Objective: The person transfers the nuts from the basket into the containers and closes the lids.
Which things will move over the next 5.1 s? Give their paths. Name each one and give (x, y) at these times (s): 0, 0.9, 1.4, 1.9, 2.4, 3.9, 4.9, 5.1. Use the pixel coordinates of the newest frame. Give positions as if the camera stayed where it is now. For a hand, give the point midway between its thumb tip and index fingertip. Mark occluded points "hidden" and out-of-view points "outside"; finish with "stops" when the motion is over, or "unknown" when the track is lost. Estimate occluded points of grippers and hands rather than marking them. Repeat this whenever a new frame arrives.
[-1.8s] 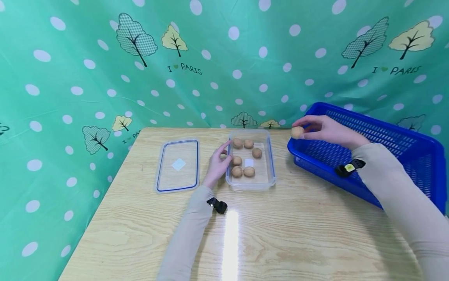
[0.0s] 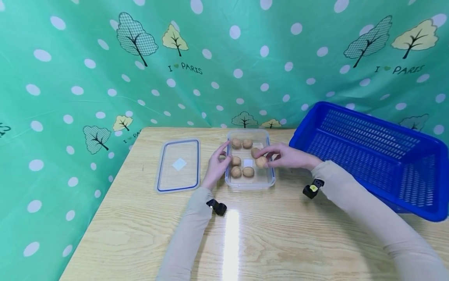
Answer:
clear plastic lid with blue seal: (179, 165) (179, 165) (179, 165) (179, 165) (179, 165) (179, 166) (185, 156) (191, 155)
left hand: (228, 148) (209, 146) (186, 154) (162, 157) (149, 163) (153, 166) (161, 158) (166, 157)
right hand: (258, 162) (262, 151) (247, 154) (227, 158) (214, 159) (194, 162) (199, 151) (205, 149)

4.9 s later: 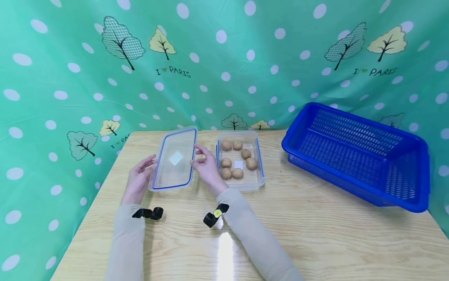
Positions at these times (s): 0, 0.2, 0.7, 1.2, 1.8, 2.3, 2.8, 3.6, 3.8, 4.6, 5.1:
clear plastic lid with blue seal: (175, 158) (181, 158) (197, 157) (217, 159) (226, 146) (234, 138) (236, 132) (242, 128) (246, 136) (241, 154) (241, 155)
left hand: (151, 162) (156, 160) (172, 158) (190, 159) (199, 145) (204, 139) (205, 135) (209, 139) (211, 147) (219, 163) (220, 163)
right hand: (189, 153) (195, 152) (216, 150) (237, 152) (250, 142) (258, 133) (263, 131) (269, 134) (269, 140) (261, 155) (261, 156)

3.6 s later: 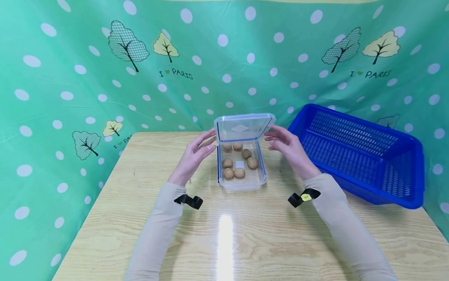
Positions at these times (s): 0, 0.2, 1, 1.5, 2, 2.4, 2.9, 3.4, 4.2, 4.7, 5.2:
clear plastic lid with blue seal: (243, 127) (246, 135) (241, 154) (241, 154) (241, 156) (241, 156) (240, 156) (239, 154) (236, 147) stops
left hand: (210, 138) (212, 146) (220, 162) (221, 162) (221, 162) (220, 162) (219, 162) (218, 159) (215, 151) stops
right hand: (268, 133) (269, 139) (261, 155) (260, 156) (260, 157) (260, 158) (259, 161) (258, 158) (254, 152) (258, 148) (258, 147)

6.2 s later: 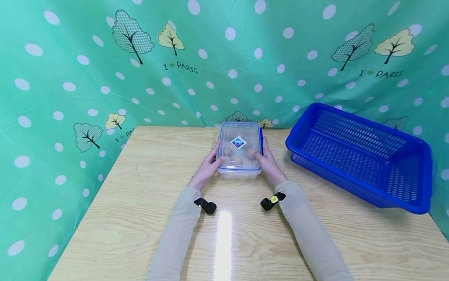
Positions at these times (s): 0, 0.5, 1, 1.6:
left hand: (219, 149) (218, 148) (207, 144) unknown

